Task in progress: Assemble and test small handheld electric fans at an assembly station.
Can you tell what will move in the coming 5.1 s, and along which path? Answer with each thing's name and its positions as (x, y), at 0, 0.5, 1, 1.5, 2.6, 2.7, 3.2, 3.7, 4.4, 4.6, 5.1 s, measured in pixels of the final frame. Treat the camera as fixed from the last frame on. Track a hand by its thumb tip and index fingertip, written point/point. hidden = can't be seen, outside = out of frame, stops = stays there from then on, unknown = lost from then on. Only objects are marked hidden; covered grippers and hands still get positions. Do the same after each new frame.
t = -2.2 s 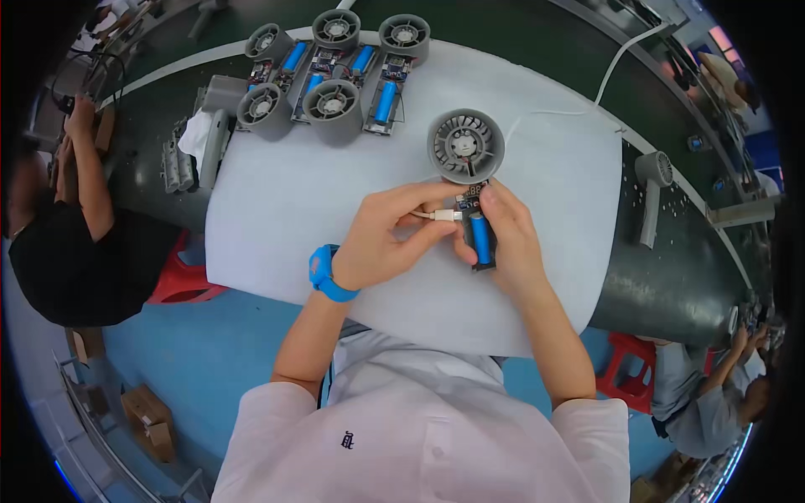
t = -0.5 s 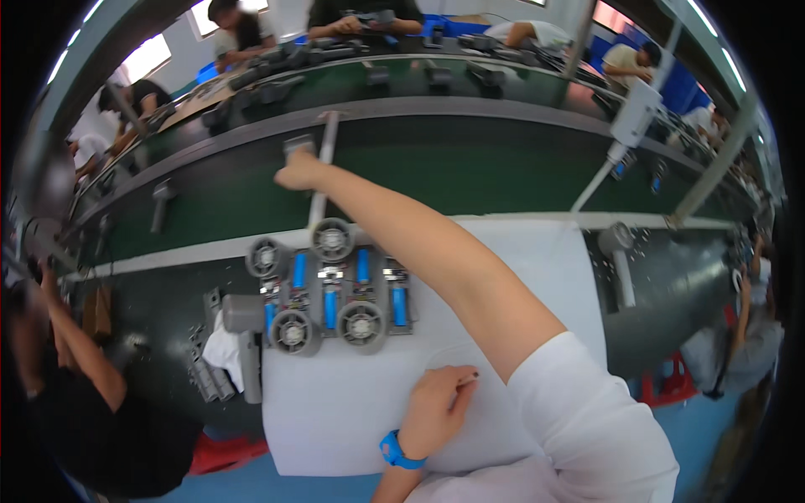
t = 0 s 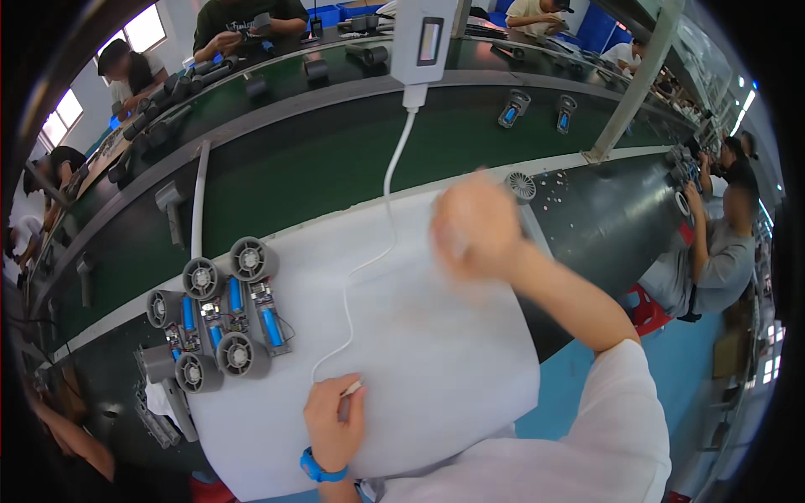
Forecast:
gray handheld fan with blue battery: (513, 108) (518, 112) (531, 125) (426, 251) (674, 348) (666, 396) (662, 383) (652, 330) (665, 388) (642, 378) (358, 367)
white USB charging cable: (377, 258) (367, 269) (365, 258) (339, 259) (342, 268) (347, 268) (339, 277) (341, 266) (342, 271) (338, 277) (347, 275)
right hand: (441, 219)/(439, 227) (496, 109)/(510, 115) (513, 148)/(527, 135) (419, 266)/(411, 255) (686, 367)/(696, 315) (679, 465)/(721, 393) (722, 364)/(700, 373) (638, 273)/(700, 246) (665, 326)/(638, 289) (689, 445)/(681, 391) (372, 384)/(358, 362)

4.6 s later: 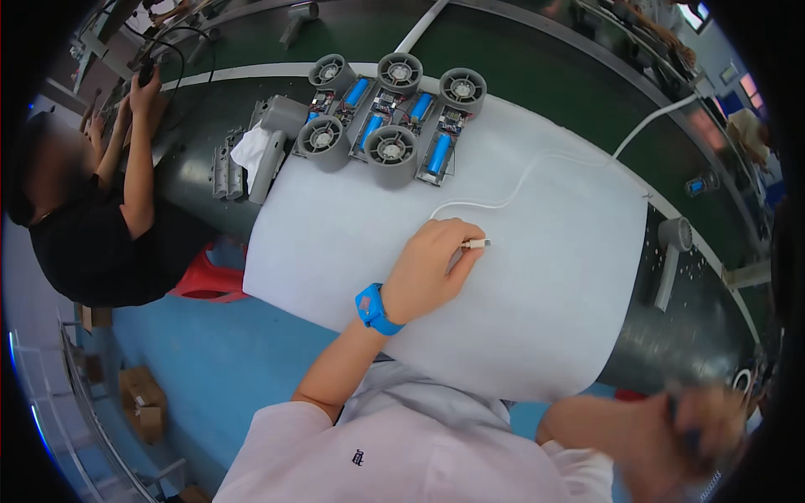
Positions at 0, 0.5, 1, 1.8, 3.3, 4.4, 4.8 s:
gray handheld fan with blue battery: (694, 430) (511, 238) (505, 236) (495, 95) (367, 12) stops
gray handheld fan with blue battery: (702, 184) (702, 184) (702, 184) (702, 184) (661, 137) (539, 263) (568, 267)
white USB charging cable: (538, 158) (554, 161) (555, 160) (534, 214) (537, 184) (553, 167) (541, 174)
left hand: (475, 255)/(478, 241) (475, 258)/(481, 246) (474, 254)/(479, 241) (488, 279)/(502, 265) (476, 271)/(489, 259) (479, 265)/(490, 252) (483, 264)/(492, 253)
right hand: outside/(713, 458) (491, 268)/(491, 241) (484, 264)/(483, 237) (536, 115)/(505, 133) (652, 134)/(660, 147) (520, 277)/(531, 241) (610, 298)/(560, 270)

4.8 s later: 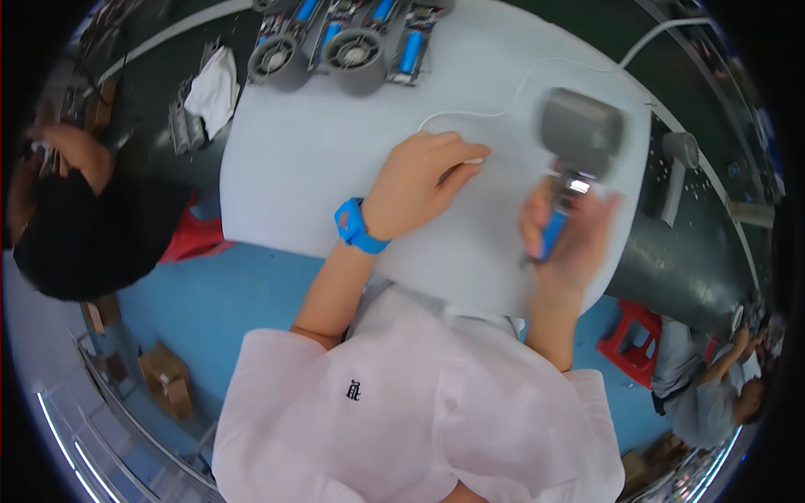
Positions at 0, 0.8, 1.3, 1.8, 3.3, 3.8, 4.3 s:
gray handheld fan with blue battery: (572, 170) (706, 344) (730, 248) hidden (503, 143) (498, 148) (542, 135)
white USB charging cable: (533, 69) (528, 82) (537, 67) (527, 74) (541, 62) (541, 64) (565, 69)
right hand: (623, 209)/(564, 173) (695, 232)/(736, 264) (726, 321)/(772, 317) unknown

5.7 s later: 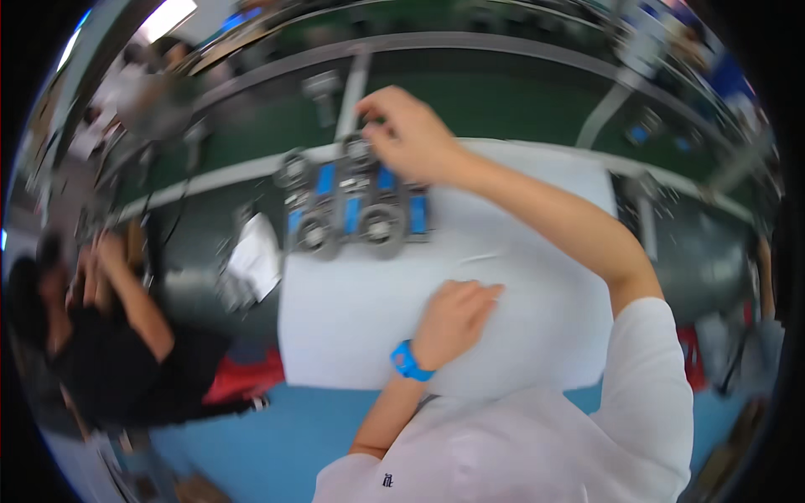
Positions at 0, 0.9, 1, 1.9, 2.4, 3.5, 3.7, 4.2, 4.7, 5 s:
gray handheld fan with blue battery: (644, 128) (628, 106) (629, 104) (568, 248) (565, 248) (718, 371) (699, 277) (726, 339) (723, 361) (720, 373)
white USB charging cable: (506, 246) (516, 198) (515, 196) (519, 196) hidden (524, 202) (521, 202) (528, 195) (527, 205) (519, 205)
right hand: (368, 131)/(362, 111) (621, 112)/(631, 117) (625, 111)/(635, 116) (557, 258)/(560, 229) (551, 258)/(558, 233) (723, 381)/(708, 334) (717, 316)/(717, 296) (704, 348)/(715, 308) unknown

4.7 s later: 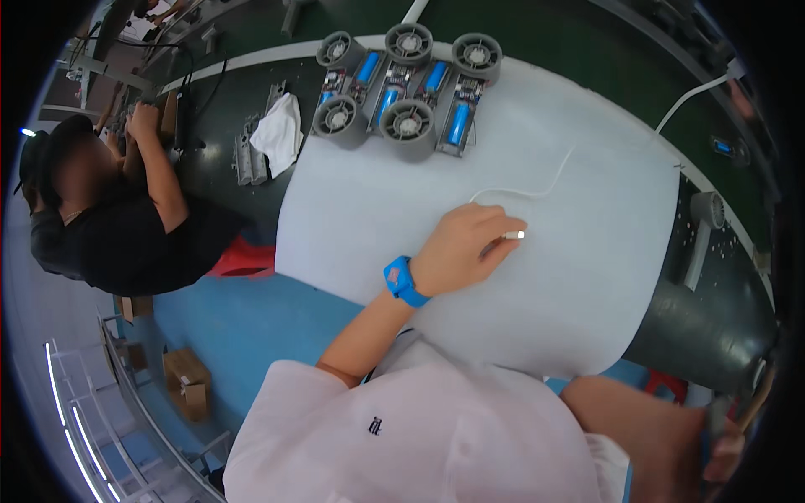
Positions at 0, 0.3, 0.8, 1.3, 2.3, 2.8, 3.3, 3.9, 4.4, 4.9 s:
gray handheld fan with blue battery: (712, 438) (704, 449) (567, 200) (542, 216) (538, 216) (588, 177) outside outside outside outside
gray handheld fan with blue battery: (731, 150) (731, 150) (731, 150) (731, 150) (731, 150) (731, 150) (731, 150) (731, 150) (731, 150) (674, 60)
white USB charging cable: (575, 148) (566, 146) (562, 125) (569, 141) (582, 135) (556, 192) (564, 155) (561, 174) (583, 143) (576, 144)
left hand: (508, 242)/(519, 228) (508, 239)/(515, 223) (501, 237)/(509, 226) (501, 236)/(510, 223) (503, 235)/(509, 222) (508, 245)/(527, 226) (515, 252)/(532, 235) (507, 261)/(525, 244) (508, 256)/(527, 241) (504, 249)/(522, 237)

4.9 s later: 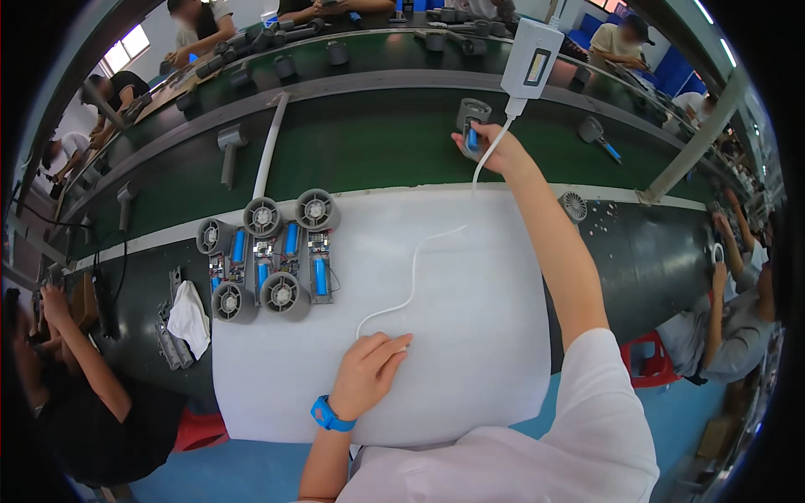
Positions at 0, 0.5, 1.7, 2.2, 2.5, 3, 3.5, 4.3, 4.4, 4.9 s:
gray handheld fan with blue battery: (473, 127) (502, 243) (508, 253) (690, 362) (707, 381) (684, 419) (682, 381) (682, 410) (700, 279) (646, 399)
right hand: (476, 122)/(470, 129) (519, 237)/(492, 237) (496, 263)/(495, 247) (694, 441)/(726, 364) (711, 444)/(755, 361) (692, 489)/(724, 418) (686, 435)/(678, 347) (713, 339)/(680, 285) (698, 352)/(670, 287) (645, 402)/(658, 356)

